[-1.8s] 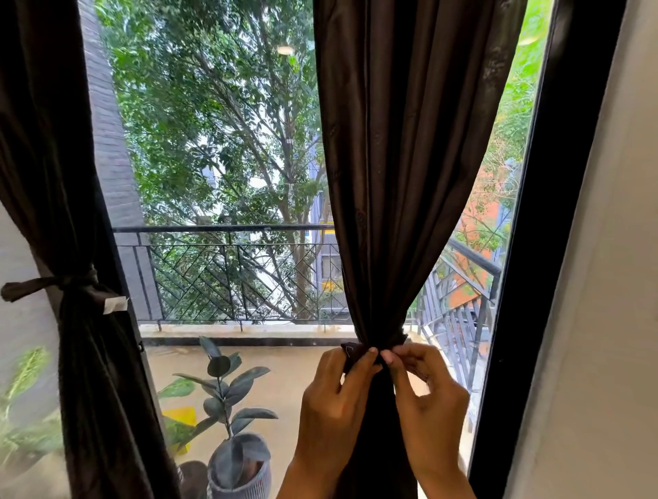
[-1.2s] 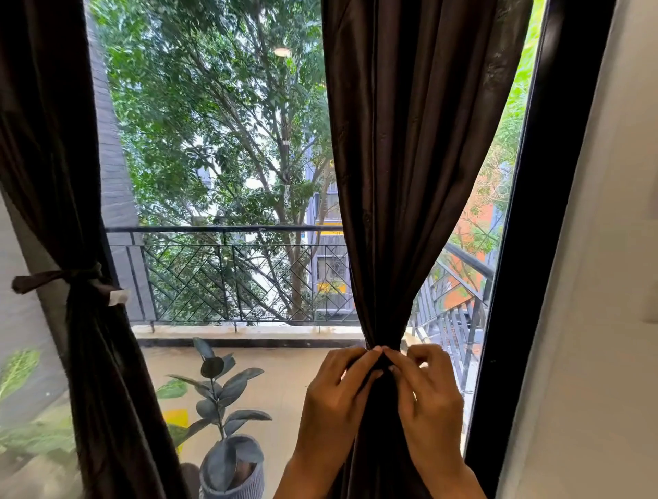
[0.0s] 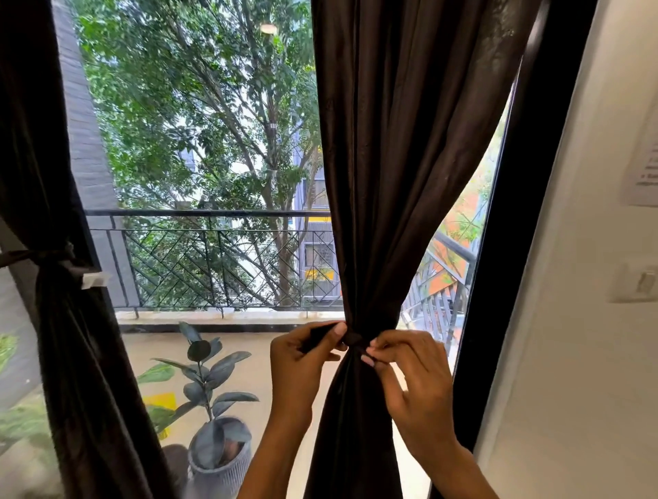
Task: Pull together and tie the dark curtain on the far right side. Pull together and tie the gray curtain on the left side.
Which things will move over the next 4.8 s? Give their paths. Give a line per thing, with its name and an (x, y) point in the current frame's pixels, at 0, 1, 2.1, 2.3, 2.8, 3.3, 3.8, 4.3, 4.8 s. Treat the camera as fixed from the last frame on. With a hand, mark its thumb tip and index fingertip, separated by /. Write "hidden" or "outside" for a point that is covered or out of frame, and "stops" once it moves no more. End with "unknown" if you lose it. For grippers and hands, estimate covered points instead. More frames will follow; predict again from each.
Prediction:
dark brown curtain: (389, 216) (389, 189) (365, 203) (364, 216) (478, 358) hidden hidden hidden hidden
dark brown fabric tieback: (354, 340) (367, 318) (347, 308) (353, 314) (473, 334) hidden hidden hidden hidden
left hand: (342, 326)/(346, 322) (350, 323)/(343, 321) (352, 311)/(345, 301) (351, 320)/(337, 290) outside outside outside outside outside
right hand: (376, 352)/(373, 352) (390, 337)/(388, 328) (370, 317)/(377, 312) (424, 330)/(422, 327) outside outside outside outside outside

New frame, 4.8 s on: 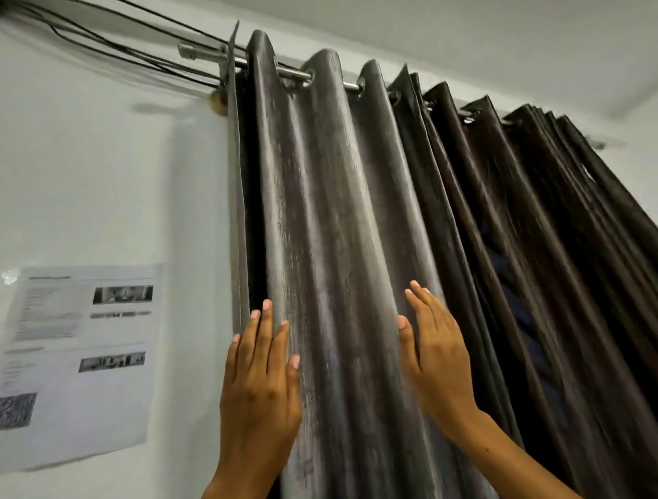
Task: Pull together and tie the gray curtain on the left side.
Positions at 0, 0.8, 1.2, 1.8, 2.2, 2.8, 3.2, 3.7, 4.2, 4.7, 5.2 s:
gray curtain: (344, 288) (343, 254) (340, 251) (348, 255) (398, 249) (367, 243) (377, 254) (369, 246) (360, 248) (367, 237) (358, 228)
left hand: (292, 355)/(284, 321) (258, 246)/(263, 237) (253, 238)/(256, 231) (304, 221)/(307, 211) (400, 202)/(403, 193) (309, 215)/(310, 212) (352, 205)/(332, 210) (338, 216)/(328, 215) (302, 216)/(303, 218) (331, 235)/(334, 226) (331, 237)/(327, 226)
right hand: (401, 317)/(407, 290) (373, 230)/(373, 230) (374, 236)/(365, 231) (324, 221)/(312, 219) (420, 229)/(408, 217) (320, 224)/(319, 230) (353, 238)/(335, 227) (413, 222)/(404, 220) (312, 193)/(320, 191) (394, 197)/(391, 196) (412, 183)/(402, 183)

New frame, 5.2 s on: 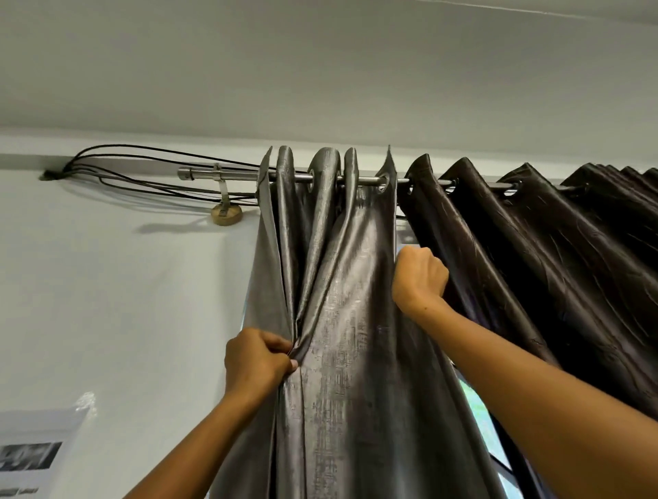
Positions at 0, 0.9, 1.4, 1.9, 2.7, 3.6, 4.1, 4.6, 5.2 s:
gray curtain: (344, 345) (288, 367) (275, 385) outside hidden hidden hidden hidden hidden
left hand: (299, 363)/(295, 345) (246, 359)/(234, 354) (215, 493)/(206, 473) outside unknown
right hand: (421, 272)/(406, 274) (336, 308)/(329, 297) (327, 398)/(326, 417) outside unknown

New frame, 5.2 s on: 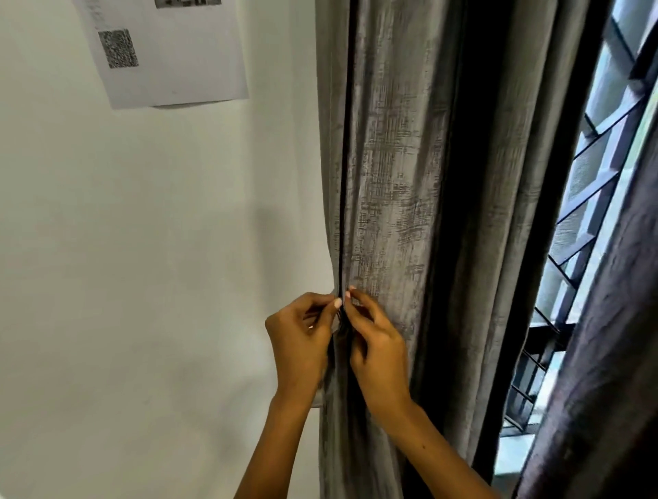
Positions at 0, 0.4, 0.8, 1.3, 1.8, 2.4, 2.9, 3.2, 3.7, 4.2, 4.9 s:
gray curtain: (432, 252) (434, 250) (434, 258) (428, 256) (438, 258) (446, 249) (445, 247) (436, 243) (434, 236) stops
left hand: (338, 299)/(340, 296) (334, 292)/(327, 289) (343, 298)/(350, 296) (340, 296)/(336, 295) (360, 298)/(348, 287) (355, 302)/(356, 294) (355, 296)/(350, 287) (351, 293)/(345, 285) (337, 295)/(335, 286) (339, 299)/(336, 291) (344, 298)/(339, 291)
right hand: (352, 329)/(346, 289) (371, 284)/(419, 252) (362, 327)/(359, 277) (368, 281)/(425, 245) (357, 296)/(369, 279) (363, 311)/(360, 299) (376, 301)/(376, 293) (392, 301)/(390, 299) (348, 293)/(370, 279) (363, 310)/(373, 289) (370, 301)/(378, 291)

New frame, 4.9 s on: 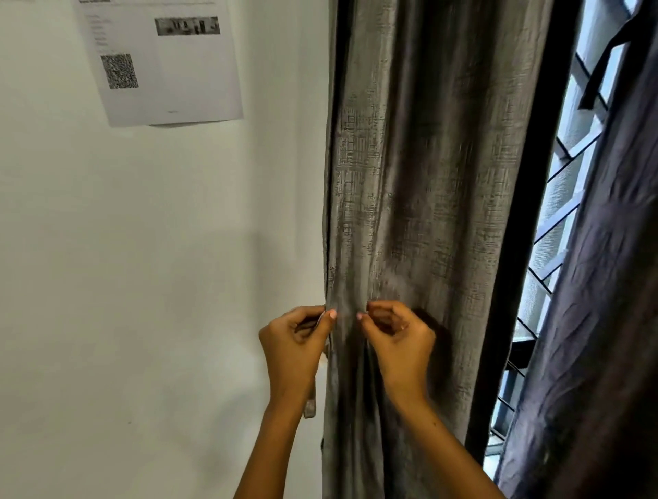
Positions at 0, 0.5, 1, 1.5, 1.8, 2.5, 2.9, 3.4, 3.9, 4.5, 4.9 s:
left hand: (334, 311)/(329, 304) (332, 308)/(329, 306) (343, 316)/(346, 316) (352, 322)/(352, 317) (349, 320)/(349, 312) (349, 310)/(345, 304) (347, 309)/(344, 305) (354, 313)/(351, 309) (350, 309)/(346, 302) (357, 315)/(357, 308) (368, 315)/(356, 304)
right hand: (359, 314)/(368, 305) (383, 320)/(380, 314) (369, 322)/(373, 317) (372, 323)/(379, 327) (359, 340)/(353, 312) (368, 298)/(413, 265) (380, 324)/(387, 284) (356, 342)/(354, 299) (383, 336)/(375, 309) (365, 323)/(376, 283) (359, 333)/(367, 291)

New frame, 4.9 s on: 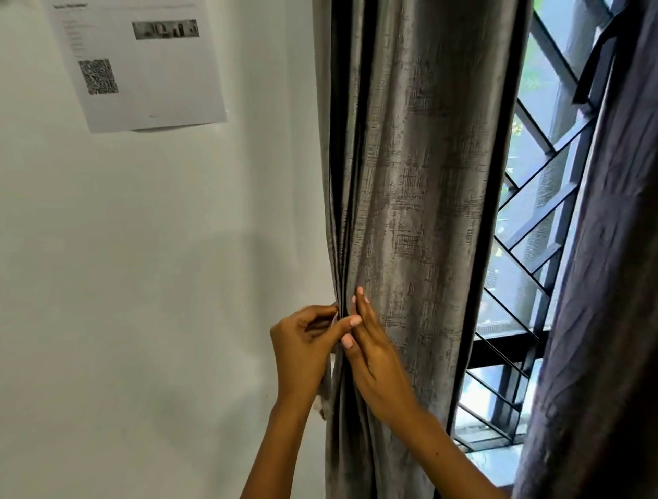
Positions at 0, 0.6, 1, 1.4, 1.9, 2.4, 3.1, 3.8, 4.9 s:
gray curtain: (401, 252) (395, 253) (424, 257) (438, 253) (425, 255) (430, 255) (416, 251) (385, 248) (380, 241)
left hand: (354, 314)/(342, 304) (340, 307)/(337, 303) (350, 314)/(350, 310) (351, 308)/(345, 302) (361, 313)/(358, 308) (354, 304)/(350, 302) (365, 309)/(365, 306) (370, 305)/(363, 303) (375, 311)/(374, 302)
right hand: (344, 333)/(352, 290) (384, 329)/(389, 287) (357, 340)/(360, 298) (385, 293)/(443, 259) (366, 348)/(370, 299) (386, 299)/(437, 262) (377, 347)/(373, 294) (399, 303)/(400, 282) (381, 321)/(382, 294)

